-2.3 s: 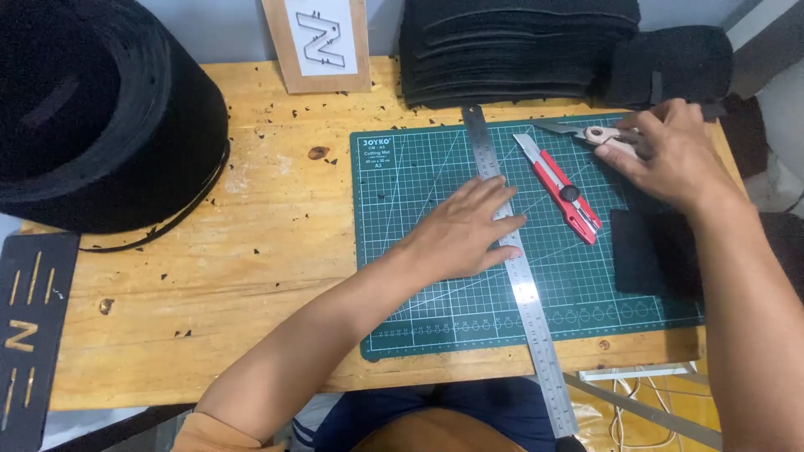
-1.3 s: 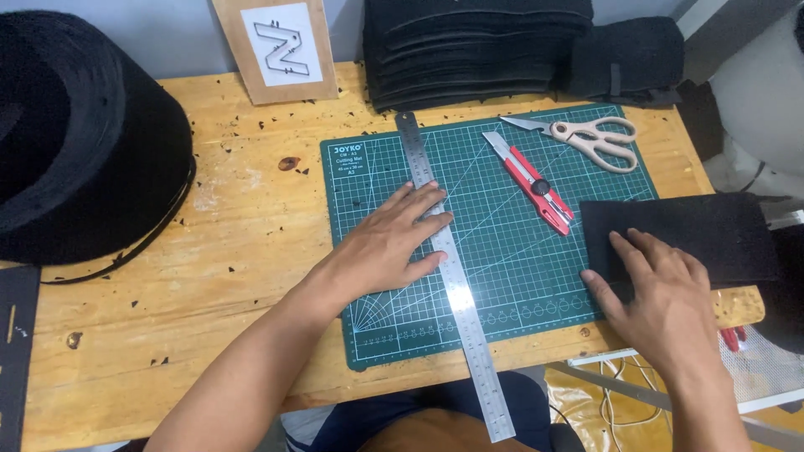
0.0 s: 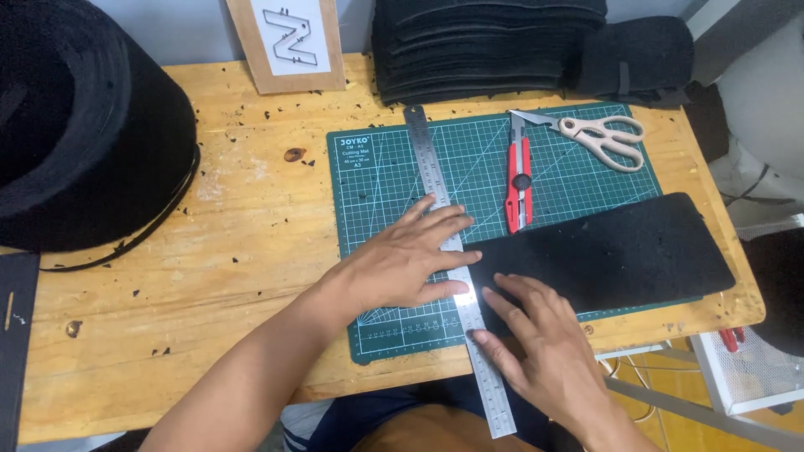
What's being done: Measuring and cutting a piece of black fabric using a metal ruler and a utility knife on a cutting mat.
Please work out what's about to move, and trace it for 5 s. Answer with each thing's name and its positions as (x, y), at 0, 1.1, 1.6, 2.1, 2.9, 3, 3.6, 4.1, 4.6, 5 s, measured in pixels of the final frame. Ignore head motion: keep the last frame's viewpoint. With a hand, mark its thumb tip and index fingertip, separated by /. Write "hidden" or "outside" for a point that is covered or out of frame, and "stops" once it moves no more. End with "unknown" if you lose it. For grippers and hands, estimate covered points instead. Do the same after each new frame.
steel ruler: (457, 266) (457, 268) (455, 269) (458, 280) (427, 270) (434, 270) (474, 241) (471, 241) (415, 249) (415, 249)
black fabric strip: (601, 260) (596, 256) (579, 267) (582, 283) (583, 291) (583, 291) (582, 290) (573, 281) (517, 254) (507, 275)
left hand: (463, 290)/(480, 259) (467, 286)/(481, 257) (451, 256)/(479, 243) (430, 245)/(480, 236) (380, 202)/(377, 201) (357, 195)/(359, 199) (470, 268)/(443, 231) (447, 251)/(438, 251) (399, 250)/(405, 250) (388, 257)/(398, 254)
right hand: (478, 342)/(485, 292) (550, 315)/(535, 275) (486, 352)/(511, 307) (478, 420)/(476, 352) (482, 414)/(469, 346) (498, 411)/(486, 344) (532, 359)/(544, 322) (527, 342)/(539, 314) (554, 290)/(536, 251) (558, 307)/(534, 285)

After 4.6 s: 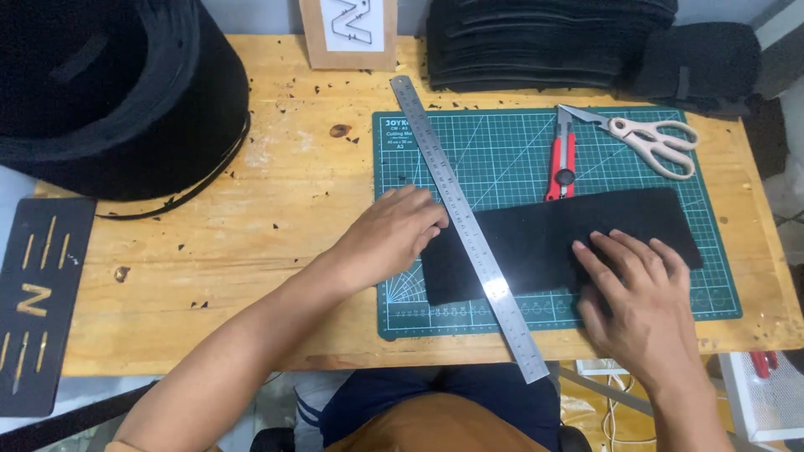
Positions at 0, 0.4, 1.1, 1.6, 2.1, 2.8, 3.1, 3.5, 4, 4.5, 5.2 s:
black fabric strip: (559, 245) (546, 266) (541, 275) (538, 263) (543, 264) (535, 268) (534, 269) (536, 274) (536, 272) (532, 273) (529, 276)
red utility knife: (562, 157) (562, 157) (561, 168) (559, 138) (570, 138) stops
left hand: (434, 233)/(440, 234) (423, 238)/(432, 237) (416, 245)/(420, 247) (415, 246)/(422, 244) (413, 241)/(422, 239) (404, 252)/(415, 247) (401, 252)/(409, 248) (389, 292)/(393, 270) (414, 353)/(404, 301) (386, 333)/(400, 300) (392, 334)/(399, 300)
right hand: (589, 288)/(574, 247) (590, 306)/(568, 281) (549, 220)/(583, 180) (586, 182)/(595, 148) (485, 271)/(481, 234) (477, 286)/(473, 236) (477, 290)/(474, 236) (479, 290)/(471, 243) (478, 291)/(468, 240) (485, 317)/(468, 273) (460, 420)/(460, 320)

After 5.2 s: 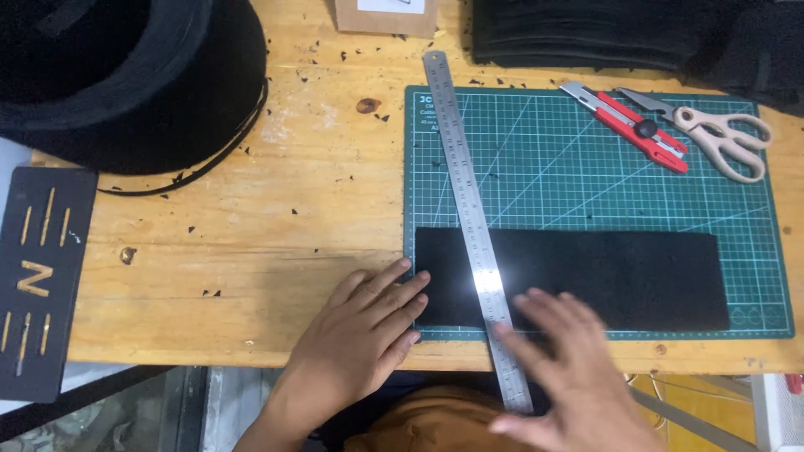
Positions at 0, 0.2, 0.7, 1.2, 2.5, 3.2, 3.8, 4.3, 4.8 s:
steel ruler: (474, 226) (471, 223) (484, 224) (526, 203) stops
left hand: (419, 336)/(426, 299) (418, 337)/(426, 301) (420, 337)/(426, 300) (421, 335)/(426, 298) (390, 334)/(424, 302) (394, 333)/(421, 303) (391, 331)/(419, 304) (395, 334)/(421, 305) (414, 342)/(431, 309)
right hand: (489, 431)/(495, 327) (485, 391)/(483, 333) (566, 336)/(576, 308) (592, 326)/(604, 275) (482, 350)/(463, 307) (448, 363)/(429, 314) (444, 363)/(426, 314) (443, 363)/(424, 316) (461, 370)/(453, 313)

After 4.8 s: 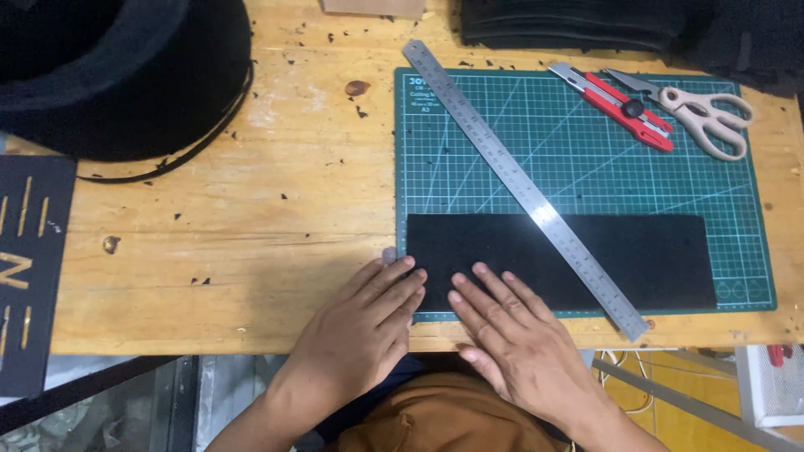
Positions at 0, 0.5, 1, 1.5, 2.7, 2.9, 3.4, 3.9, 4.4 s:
left hand: (409, 325)/(425, 292) (420, 328)/(456, 289) (428, 335)/(446, 295) (425, 335)/(442, 295) (410, 329)/(426, 293) stops
right hand: (456, 351)/(448, 295) (556, 330)/(548, 288) (650, 295)/(650, 256) stops

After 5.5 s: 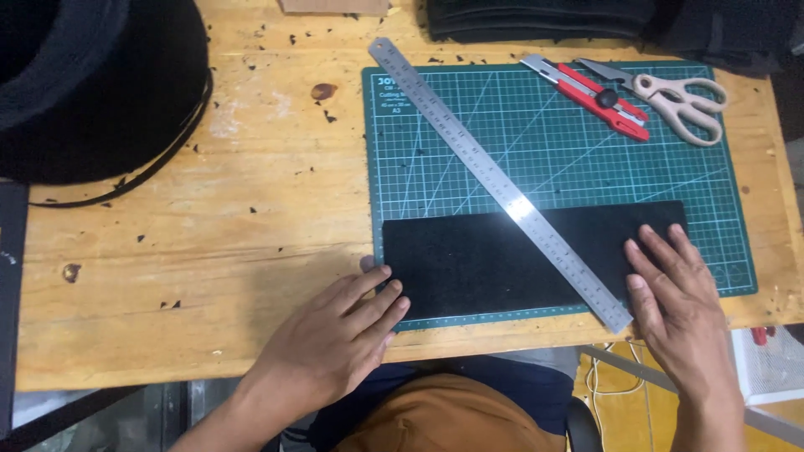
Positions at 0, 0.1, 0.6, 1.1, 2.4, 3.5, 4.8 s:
left hand: (392, 339)/(406, 302) (391, 341)/(406, 300) (396, 342)/(406, 299) (396, 341)/(406, 299) (418, 329)/(413, 299) (418, 318)/(406, 309) (454, 313)/(432, 271)
right hand: (633, 284)/(628, 246) (634, 284)/(628, 246) (635, 284)/(630, 246) (634, 283)/(628, 247) (640, 281)/(634, 243) (635, 281)/(630, 241) (623, 272)/(637, 241)

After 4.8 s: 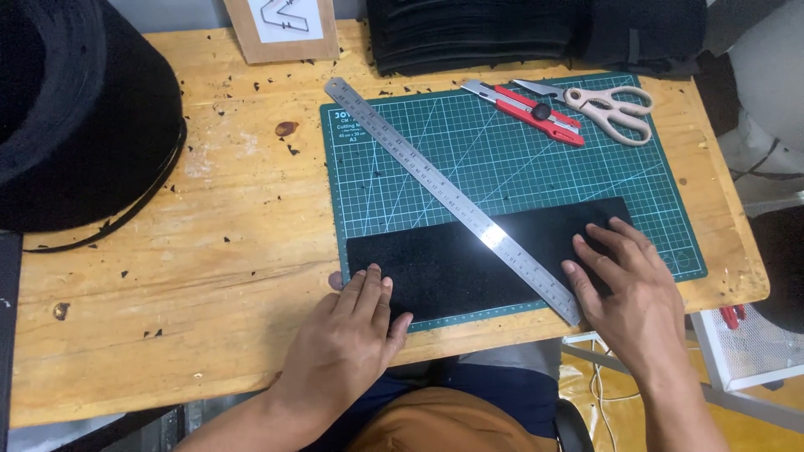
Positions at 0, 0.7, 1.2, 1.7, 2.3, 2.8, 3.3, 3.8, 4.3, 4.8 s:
steel ruler: (455, 200) (455, 202) (453, 198) (452, 197) (453, 198) (454, 199) (455, 199) (455, 199) (477, 194) (502, 205)
left hand: (410, 319)/(387, 282) (412, 319)/(389, 281) (414, 318)/(389, 282) (427, 316)/(390, 283) (493, 289)/(471, 279) (499, 272)/(499, 278) (516, 275)/(502, 279) (517, 284)/(496, 281) (512, 276)/(498, 283) (511, 284)/(499, 278)
right hand: (566, 267)/(577, 238) (570, 267)/(547, 233) (525, 275)/(552, 232) (523, 276)/(551, 233) (521, 273)/(551, 232) (522, 271)/(551, 232) (525, 268)/(554, 230) (535, 270)/(535, 245) (542, 291)/(554, 253) (561, 318)/(570, 276)

